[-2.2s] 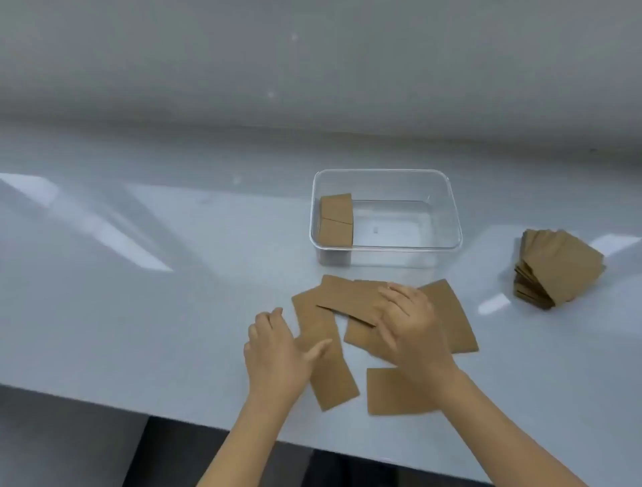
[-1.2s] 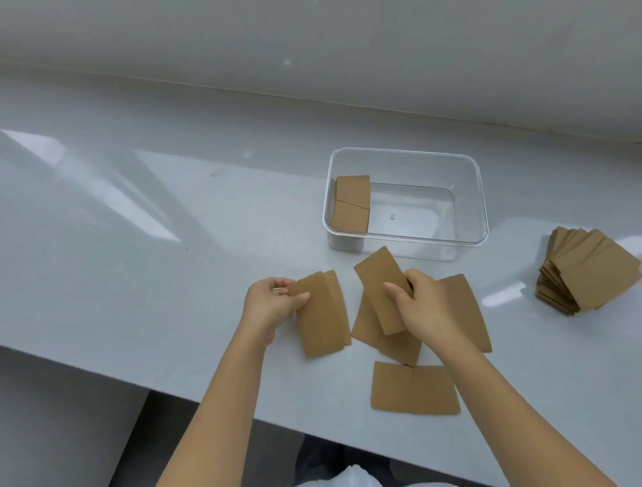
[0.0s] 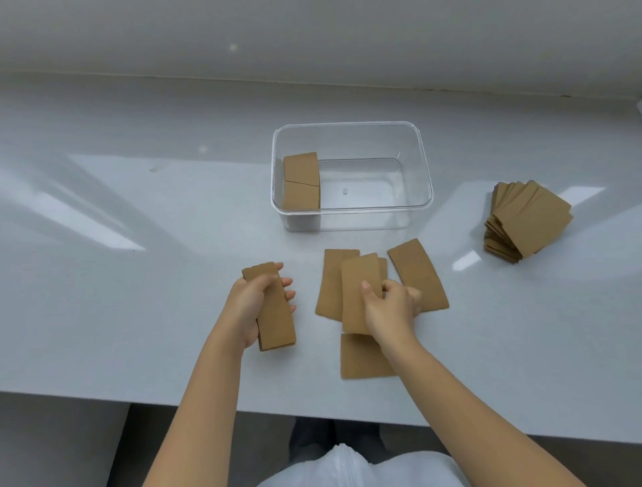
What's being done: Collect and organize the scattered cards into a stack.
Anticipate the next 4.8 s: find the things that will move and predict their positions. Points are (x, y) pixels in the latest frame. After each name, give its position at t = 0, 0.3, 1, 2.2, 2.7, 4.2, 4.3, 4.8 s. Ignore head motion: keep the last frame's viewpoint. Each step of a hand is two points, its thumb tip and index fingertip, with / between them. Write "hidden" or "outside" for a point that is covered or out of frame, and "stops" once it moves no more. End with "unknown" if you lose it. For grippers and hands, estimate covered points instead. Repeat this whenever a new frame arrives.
brown cardboard card stack: (272, 307) (294, 315) (296, 281) (277, 291) (264, 300) (308, 285) (309, 286) (295, 296)
brown cardboard card: (361, 292) (357, 280) (344, 258) hidden hidden hidden hidden hidden
brown cardboard card: (418, 275) (418, 275) (418, 275) (407, 280) (342, 277) hidden hidden hidden
left hand: (279, 278)/(285, 267) (300, 279)/(306, 267) (290, 223)/(303, 223) (290, 255)/(286, 243) (283, 265)/(275, 252) (323, 247)/(312, 221) (318, 246)/(315, 223) (281, 241)/(305, 245)
right hand: (364, 282)/(367, 291) (359, 273)/(368, 276) (358, 244)/(344, 240) (398, 270)/(414, 269) (334, 271)/(355, 268) (311, 265)/(320, 260) (312, 267)/(323, 262) (370, 353)/(363, 308)

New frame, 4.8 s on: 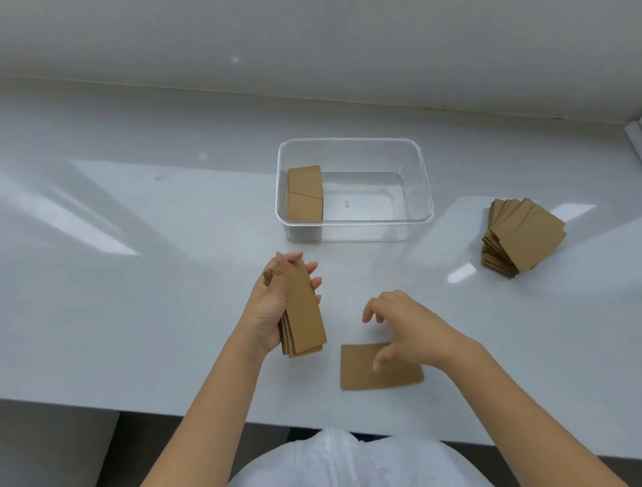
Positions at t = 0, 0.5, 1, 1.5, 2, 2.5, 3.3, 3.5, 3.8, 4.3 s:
brown cardboard card stack: (299, 307) (298, 310) (321, 273) (305, 252) (351, 269) (354, 276) (368, 274) (368, 273) (356, 260) (352, 273)
brown cardboard card: (380, 367) (372, 345) (343, 227) (314, 245) hidden hidden hidden hidden hidden hidden
left hand: (287, 252)/(309, 257) (277, 256)/(310, 259) (278, 224)/(312, 199) (322, 221)/(293, 192) (322, 282)/(332, 261) (332, 288)/(338, 260) (361, 278)/(371, 269) (363, 277)/(370, 270) (336, 266)/(335, 259) (323, 284)/(349, 268)
right hand: (370, 365)/(364, 320) (367, 342)/(373, 321) (362, 217)/(366, 207) (321, 277)/(332, 274) (370, 279)/(369, 269) (360, 288)/(362, 273) (363, 290)/(364, 285) (363, 287)/(364, 286) (369, 269)/(370, 259) (387, 274)/(374, 269)

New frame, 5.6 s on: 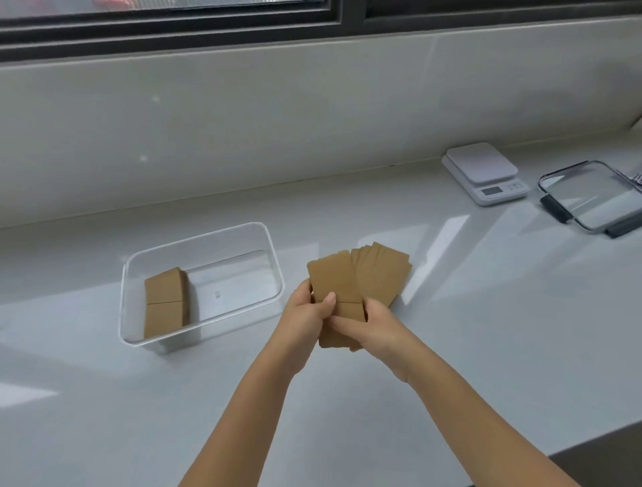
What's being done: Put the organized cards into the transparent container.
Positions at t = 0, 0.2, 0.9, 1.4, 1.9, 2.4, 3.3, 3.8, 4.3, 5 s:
brown cardboard card stack: (337, 297) (369, 305) (394, 277) (385, 271) (365, 289) (326, 307) (336, 339) (337, 337) (337, 336) (331, 341)
fanned pile of brown cards: (379, 276) (379, 276) (379, 276) (371, 280) (377, 288) (326, 308) hidden hidden hidden hidden
left hand: (332, 296)/(339, 280) (366, 297)/(378, 288) (357, 266)/(369, 263) (360, 271)/(373, 278) (351, 283)/(356, 289) (331, 334)/(292, 290) (343, 366)/(321, 323) (349, 363)/(302, 308) (344, 359)/(311, 315) (336, 362)/(312, 322)
right hand: (325, 312)/(323, 301) (365, 294)/(361, 286) (393, 270)/(389, 273) (381, 266)/(388, 266) (353, 285)/(366, 284) (337, 325)/(333, 289) (350, 368)/(338, 290) (346, 365)/(348, 295) (347, 359)/(351, 315) (350, 361)/(348, 313)

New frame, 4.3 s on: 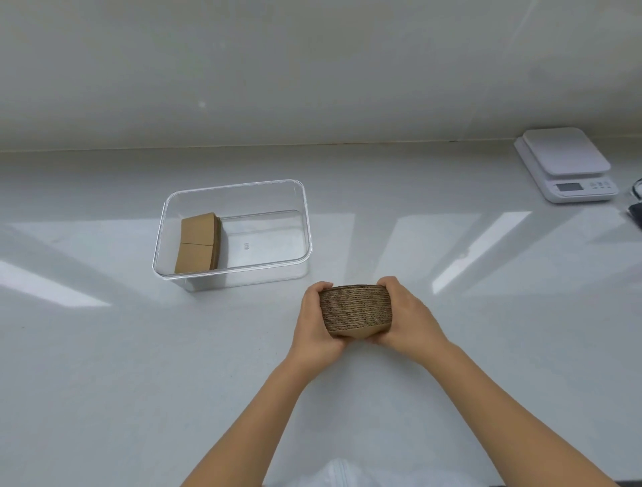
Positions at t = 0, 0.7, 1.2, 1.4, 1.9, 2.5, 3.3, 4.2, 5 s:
brown cardboard card stack: (356, 310) (349, 314) (336, 314) (333, 305) (333, 299) (337, 313) (329, 317) (323, 299) (229, 215)
left hand: (359, 334)/(334, 284) (350, 336)/(334, 292) (339, 336)/(334, 290) (338, 336)/(311, 269) (351, 331)/(329, 266) (344, 326)/(335, 297) (317, 340)/(320, 299) (318, 328)/(303, 282) (226, 208)/(244, 221)
right hand: (362, 335)/(375, 293) (365, 338)/(372, 290) (341, 326)/(339, 290) (336, 332)/(345, 292) (322, 335)/(324, 282) (330, 328)/(332, 292) (360, 321)/(339, 293) (337, 325)/(333, 283) (203, 243)/(221, 238)

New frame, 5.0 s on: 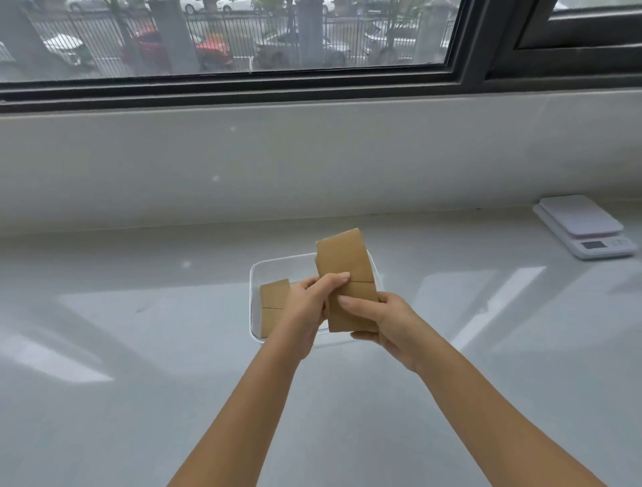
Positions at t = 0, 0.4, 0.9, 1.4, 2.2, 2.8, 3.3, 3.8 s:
brown cardboard card stack: (347, 281) (341, 283) (347, 293) (339, 301) (365, 303) stops
left hand: (351, 276)/(351, 286) (340, 274)/(335, 282) (349, 281)/(340, 291) (340, 288)/(329, 295) (364, 292)/(354, 290) (345, 303)/(355, 308) (352, 295)/(362, 303) (348, 295)/(354, 297)
right hand: (337, 306)/(333, 301) (384, 295)/(397, 282) (385, 297)/(382, 290) (381, 292)/(379, 289) (383, 291)/(380, 287) (381, 290)/(378, 291) (385, 295)/(382, 298) (379, 291)/(371, 288)

